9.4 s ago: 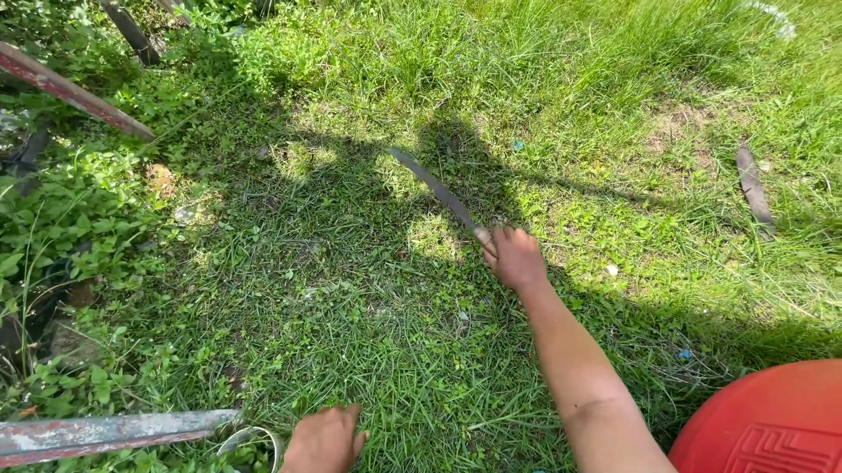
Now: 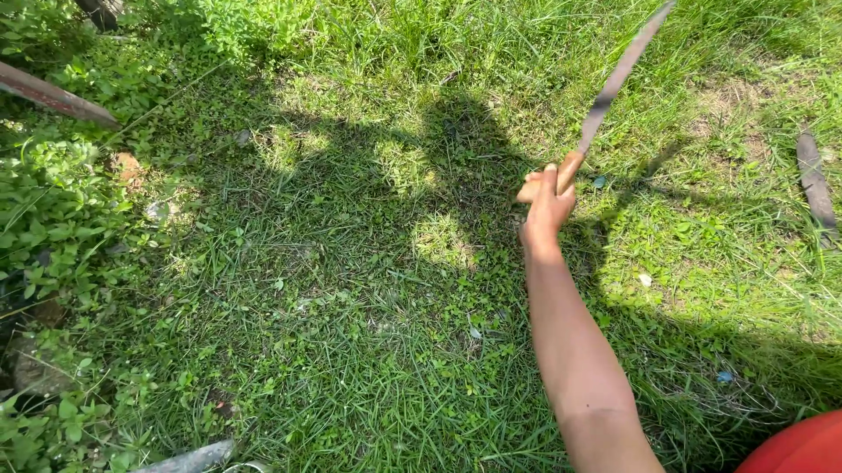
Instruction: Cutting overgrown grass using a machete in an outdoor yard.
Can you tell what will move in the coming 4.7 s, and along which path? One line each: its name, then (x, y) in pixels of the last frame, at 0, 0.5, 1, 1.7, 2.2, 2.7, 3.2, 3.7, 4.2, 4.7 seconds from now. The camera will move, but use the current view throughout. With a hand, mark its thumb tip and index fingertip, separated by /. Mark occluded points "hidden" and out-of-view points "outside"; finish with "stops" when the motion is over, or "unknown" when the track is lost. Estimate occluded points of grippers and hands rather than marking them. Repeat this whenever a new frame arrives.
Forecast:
machete with wooden handle: (600, 108) (452, 170) (400, 251) (392, 228) (472, 163) (406, 241) (395, 311) (356, 362) (379, 382) outside
right hand: (552, 165)/(556, 167) (459, 208)/(459, 212) (414, 289)/(414, 289) (389, 261)/(390, 266) (428, 215)/(430, 216) (395, 290)/(393, 292) (396, 375)/(405, 370) (399, 434)/(409, 417) (436, 468)/(442, 459) outside

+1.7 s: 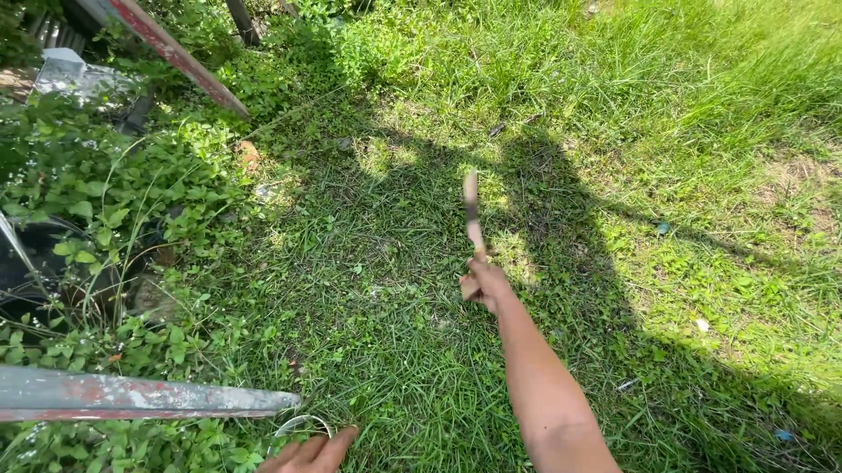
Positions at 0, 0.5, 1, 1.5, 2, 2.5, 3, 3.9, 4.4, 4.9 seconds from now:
machete with wooden handle: (475, 234) (559, 186) (488, 246) (465, 307) (424, 346) (455, 358) outside (440, 462) outside outside
left hand: outside/(359, 419) (379, 459)/(364, 404) (411, 404)/(417, 405) (370, 312)/(372, 320) (296, 308)/(306, 320) (308, 296)/(315, 297) (318, 287)/(318, 303) (384, 343)/(358, 358) (411, 359)/(403, 375) (386, 325)/(394, 339)
right hand: (468, 262)/(466, 267) (512, 225)/(512, 227) (471, 287)/(467, 289) (458, 365)/(465, 364) (456, 418)/(465, 406) (501, 441)/(505, 436) outside outside outside outside

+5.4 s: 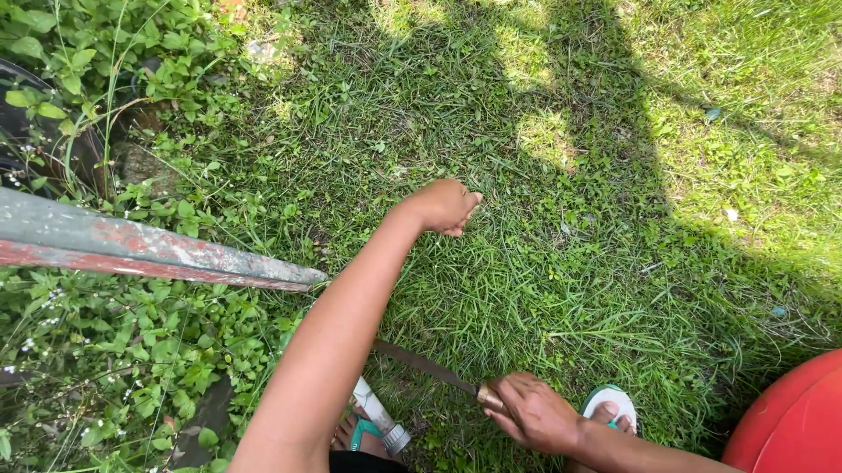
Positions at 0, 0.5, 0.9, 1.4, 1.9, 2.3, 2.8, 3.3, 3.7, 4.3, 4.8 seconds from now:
machete with wooden handle: (441, 373) (470, 331) (462, 326) (534, 272) (613, 239) (585, 247) (530, 241) (529, 227) (551, 234) (548, 223) (560, 219)
left hand: (482, 199)/(463, 225) (478, 194)/(461, 219) (463, 147)/(459, 149) (375, 218)/(367, 174) (378, 225)/(378, 198) (372, 217)/(359, 197) (373, 219)/(358, 200) (374, 224)/(361, 205) (384, 225)/(370, 205) stops
right hand: (490, 412)/(496, 402) (512, 386)/(522, 378) (506, 377)/(514, 367) (571, 330)/(582, 318) (611, 306)/(628, 314) (591, 313)/(600, 320) (569, 306)/(575, 306) (545, 306)/(551, 302) (552, 295)/(542, 301) (547, 280)/(544, 291) (568, 291)/(576, 297)

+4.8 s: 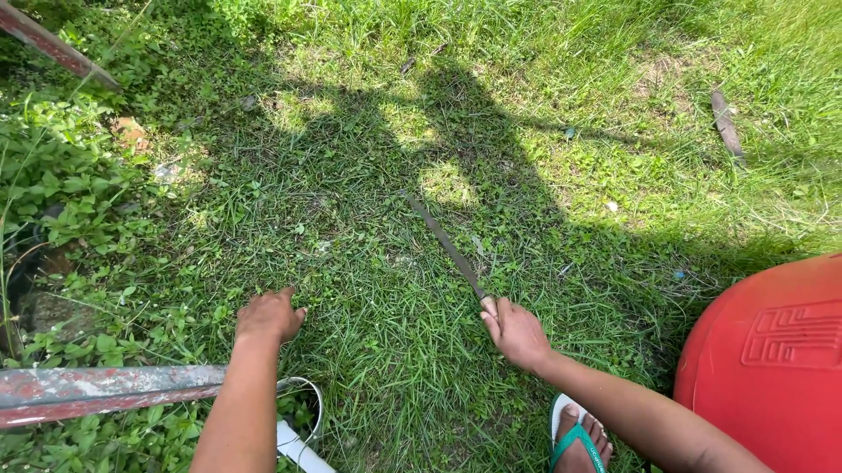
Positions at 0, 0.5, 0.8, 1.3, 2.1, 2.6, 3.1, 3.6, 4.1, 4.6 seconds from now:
machete with wooden handle: (457, 256) (540, 239) (452, 245) (546, 235) (419, 281) (420, 278) (420, 282) (421, 283) (422, 281) (452, 258)
left hand: (304, 312)/(290, 295) (314, 312)/(298, 297) (331, 304)/(319, 288) (312, 320)/(298, 303) (304, 326)/(309, 310) (327, 342)/(312, 333) (315, 318)/(302, 293) (331, 312)/(317, 292) (338, 313)/(325, 291) (336, 312)/(325, 296)
right hand: (484, 317)/(495, 320) (538, 289)/(543, 295) (489, 292)/(499, 288) (518, 281)/(535, 285) (449, 351)/(450, 327) (458, 341)/(452, 322) (453, 354)/(449, 332) (454, 352)/(450, 334) (454, 355)/(451, 333) (487, 303)/(496, 296)

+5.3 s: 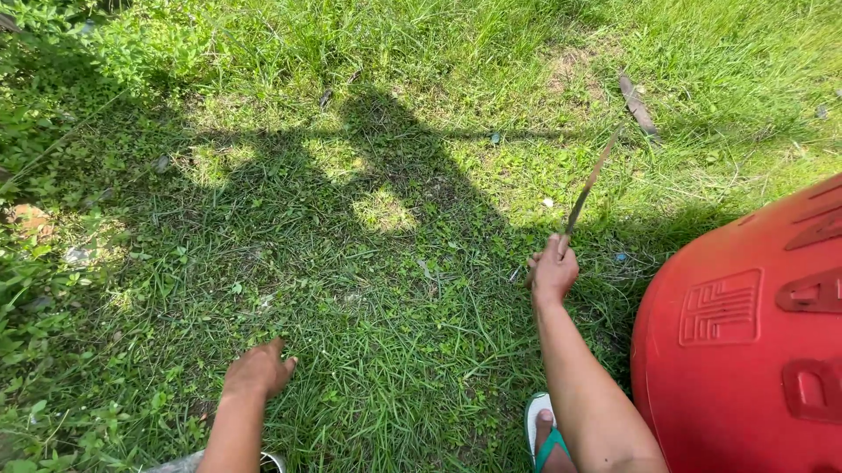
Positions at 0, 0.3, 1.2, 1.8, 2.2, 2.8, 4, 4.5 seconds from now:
machete with wooden handle: (578, 208) (494, 262) (517, 219) (476, 223) (510, 186) (497, 212) (529, 247) (455, 227)
right hand: (555, 237)/(548, 243) (493, 276)/(491, 281) (506, 241)/(502, 245) (472, 248)/(471, 254) (489, 237)/(487, 242) (484, 252)/(483, 258) (508, 280)/(516, 288) (468, 284)/(476, 281)

